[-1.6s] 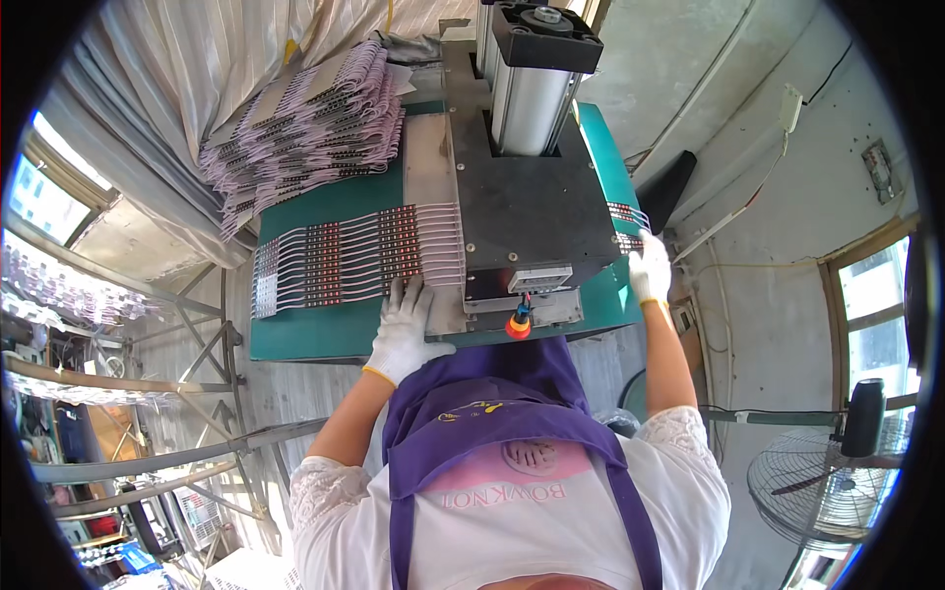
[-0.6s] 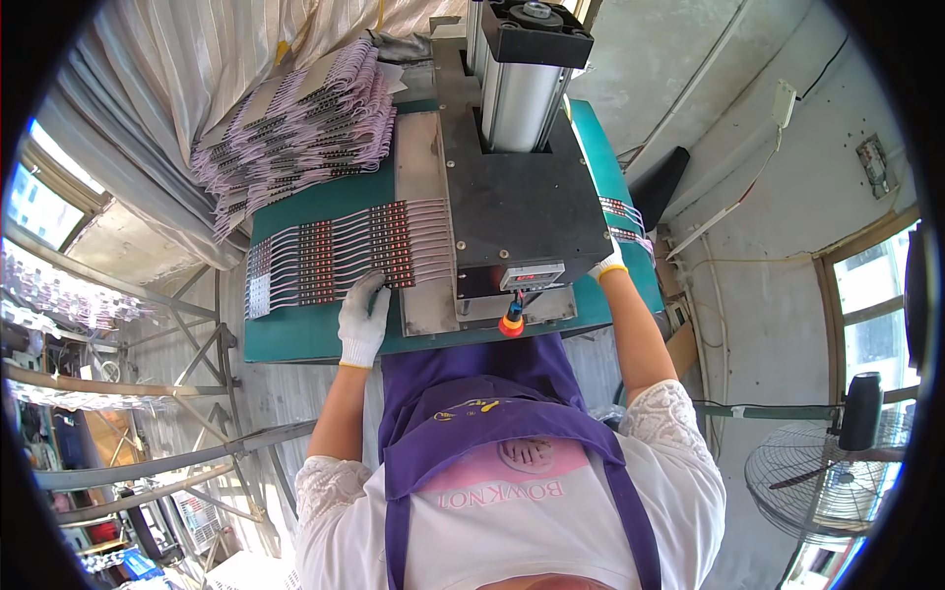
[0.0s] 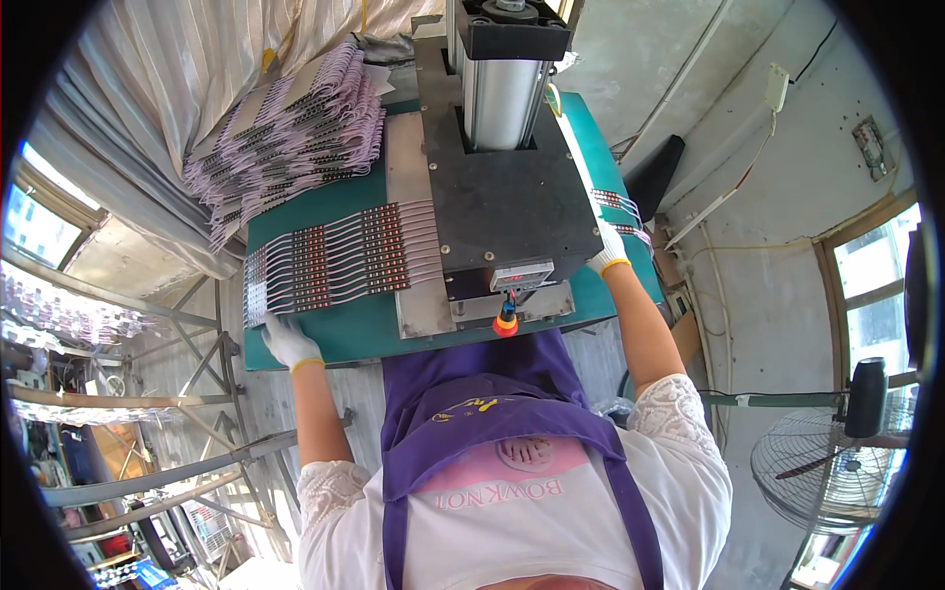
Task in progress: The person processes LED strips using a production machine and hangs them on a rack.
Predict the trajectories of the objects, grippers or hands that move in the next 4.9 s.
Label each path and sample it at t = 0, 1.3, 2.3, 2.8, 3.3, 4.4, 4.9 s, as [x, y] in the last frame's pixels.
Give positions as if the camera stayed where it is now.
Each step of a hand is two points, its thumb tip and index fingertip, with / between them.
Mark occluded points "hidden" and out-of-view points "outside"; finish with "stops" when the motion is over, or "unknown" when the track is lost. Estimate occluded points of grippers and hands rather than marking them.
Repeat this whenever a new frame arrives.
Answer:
left hand: [262, 313]/[266, 311] [432, 348]/[415, 281] [434, 343]/[419, 293] [375, 304]/[350, 274] [347, 291]/[340, 267] [434, 345]/[414, 271] [430, 323]/[409, 267]
right hand: [579, 234]/[568, 215] [576, 293]/[582, 256] [609, 229]/[614, 219] [582, 244]/[565, 212] [586, 233]/[582, 218] [560, 326]/[563, 286] [585, 264]/[577, 233]

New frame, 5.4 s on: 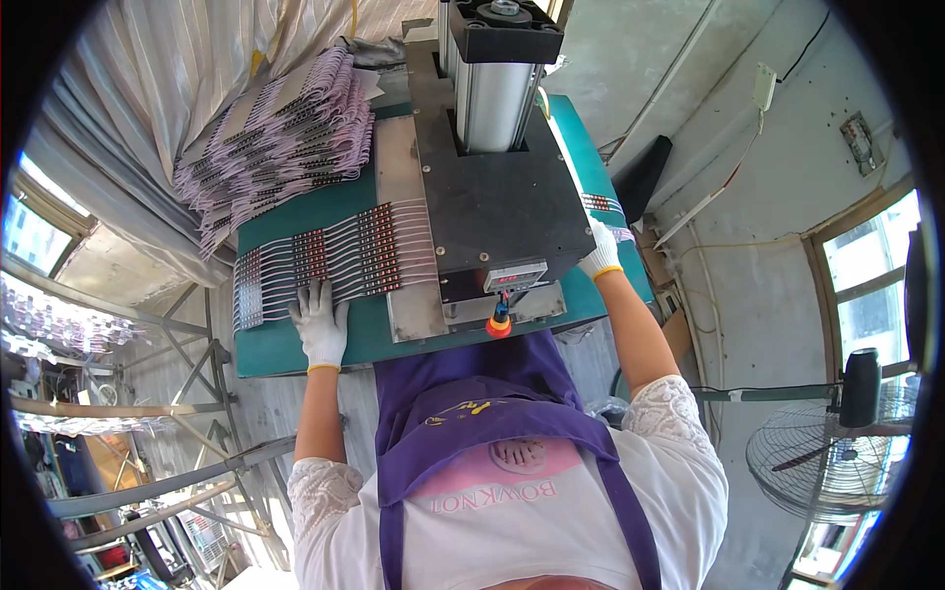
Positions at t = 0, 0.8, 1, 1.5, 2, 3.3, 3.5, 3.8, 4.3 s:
left hand: [343, 304]/[326, 280] [337, 294]/[331, 272] [328, 304]/[330, 285] [412, 307]/[412, 286] [422, 348]/[411, 286] [334, 306]/[328, 280] [338, 308]/[335, 284] [362, 298]/[361, 274] [354, 291]/[364, 274]
right hand: [569, 241]/[565, 219] [578, 232]/[576, 220] [585, 219]/[586, 207] [599, 247]/[611, 219] [552, 326]/[549, 284] [561, 239]/[558, 223] [568, 240]/[563, 222] [583, 222]/[585, 202] [607, 211]/[611, 194]

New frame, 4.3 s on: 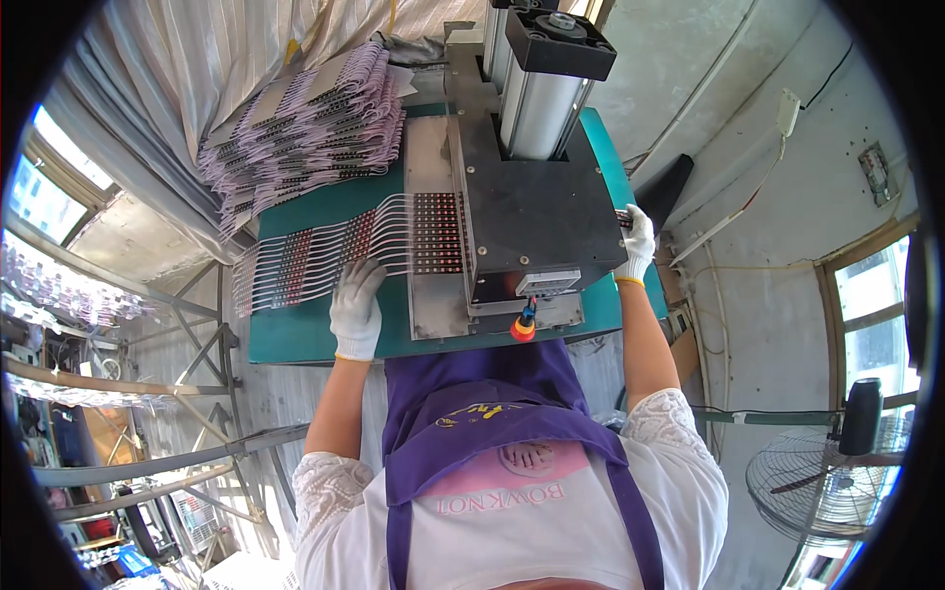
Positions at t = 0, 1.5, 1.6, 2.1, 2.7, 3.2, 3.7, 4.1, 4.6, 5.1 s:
sheet of pink-wired LED strips: [384, 240] [370, 251] [372, 248] [367, 253] [378, 254] [392, 245] stops
left hand: [372, 286]/[384, 270] [418, 311]/[412, 278] [409, 300]/[406, 277] [376, 304]/[369, 279] [389, 298]/[382, 278] [453, 337]/[433, 278] [443, 348]/[436, 278] [372, 294]/[339, 270] [363, 295]/[325, 274] [367, 299]/[355, 279]
right hand: [626, 224]/[631, 207] [586, 288]/[583, 260] [589, 266]/[589, 232] [580, 249]/[577, 223] [600, 241]/[599, 225] [574, 307]/[577, 270] [564, 334]/[561, 289] [563, 332]/[565, 290] [586, 267]/[587, 235] [596, 244]/[589, 236]

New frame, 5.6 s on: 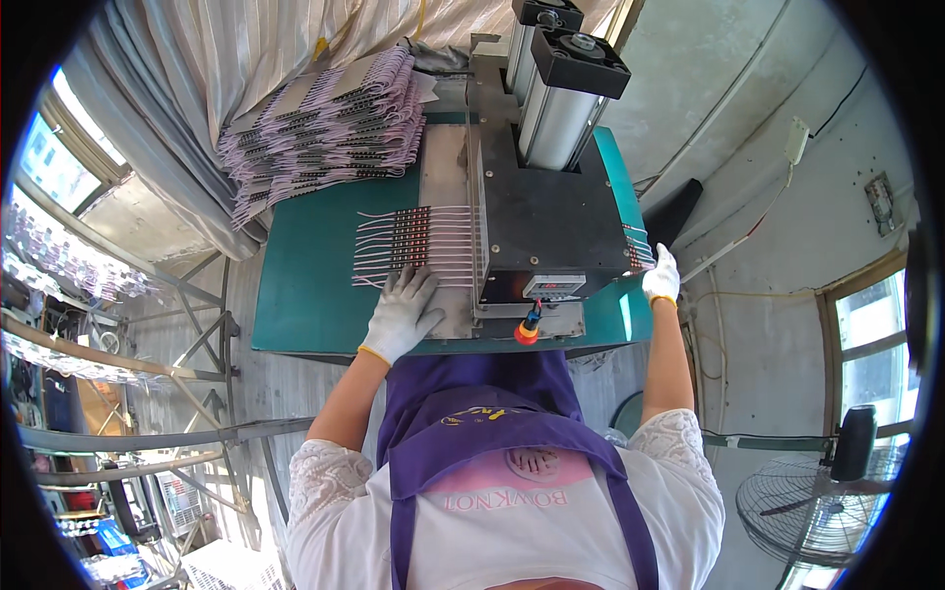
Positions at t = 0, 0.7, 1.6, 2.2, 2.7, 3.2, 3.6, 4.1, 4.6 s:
sheet of pink-wired LED strips: [421, 248] [423, 247] [426, 247] [420, 247] [450, 248] [454, 246] [455, 244] [621, 251] [579, 243]
left hand: [440, 311]/[434, 279] [444, 346]/[438, 277] [418, 305]/[396, 268] [403, 291]/[391, 267] [431, 298]/[430, 274] [450, 340]/[439, 277] [443, 351]/[442, 282] [436, 355]/[437, 284] [436, 353]/[430, 303]
right hand: [659, 264]/[661, 244] [565, 345]/[568, 306] [602, 251]/[599, 244] [608, 247]/[606, 238] [642, 241]/[641, 222] [644, 251]/[646, 237] [567, 346]/[568, 317] [603, 301]/[611, 286] [625, 253]/[635, 224]

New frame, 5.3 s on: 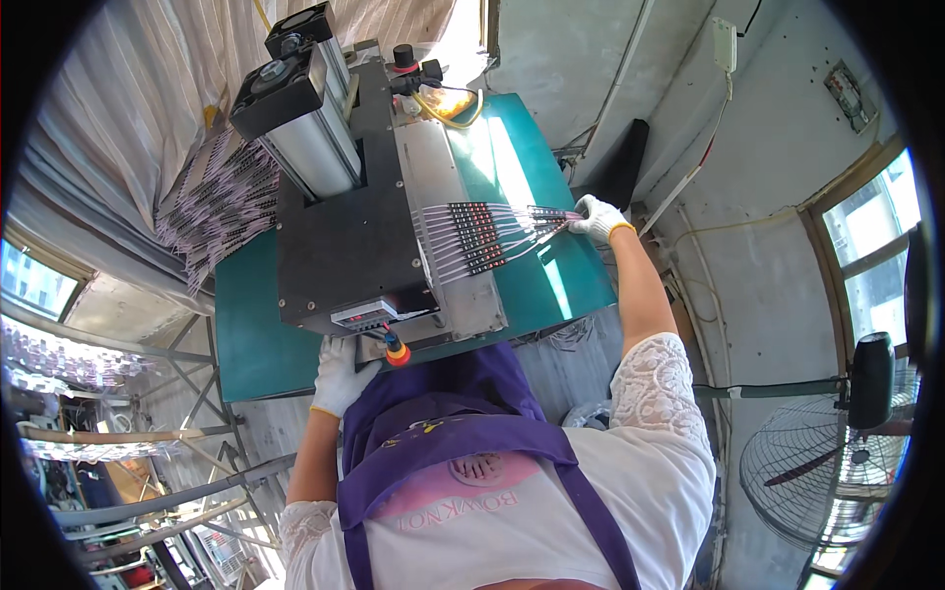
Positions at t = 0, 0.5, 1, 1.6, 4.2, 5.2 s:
sheet of pink-wired LED strips: [487, 236] [495, 237] [559, 299] [194, 478] [143, 480] hidden
left hand: [375, 365]/[355, 328] [372, 380]/[353, 344] [387, 365]/[386, 342] [387, 565]/[383, 506] [240, 584]/[246, 582] unknown
right hand: [574, 228]/[583, 208] [592, 227]/[592, 224] [671, 335]/[669, 327] [158, 560]/[161, 516] unknown

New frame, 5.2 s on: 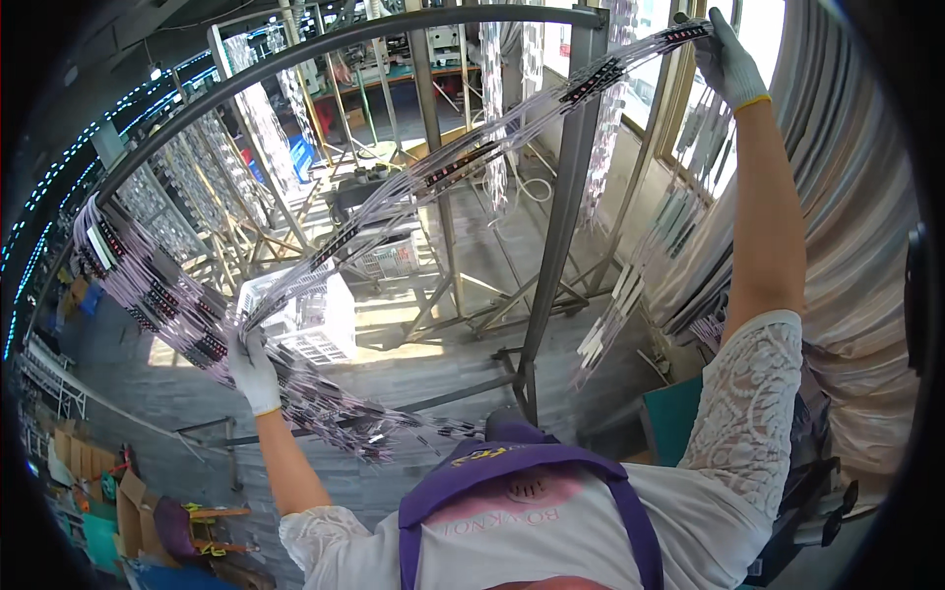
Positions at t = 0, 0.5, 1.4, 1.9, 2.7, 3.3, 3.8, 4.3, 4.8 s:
sheet of pink-wired LED strips: [436, 174] [362, 68] [261, 134] [201, 251] hidden hidden hidden hidden hidden
sheet of pink-wired LED strips: [786, 348] [786, 348] [786, 348] [786, 348] [786, 348] [777, 357] [768, 373] [698, 363] [685, 374]
left hand: [249, 333]/[248, 327] [140, 326]/[138, 298] [143, 214]/[135, 202] [112, 170]/[107, 167] [414, 375]/[414, 372] [570, 394]/[567, 391] [641, 396]/[637, 396] [706, 307]/[709, 333] [690, 383]/[692, 374]
right hand: [718, 14]/[703, 20] outside [549, 239]/[546, 250] [591, 344]/[589, 351] [625, 419]/[627, 420] [806, 410]/[807, 426] [784, 411]/[775, 410] [725, 427]/[735, 416] [722, 451]/[738, 437]

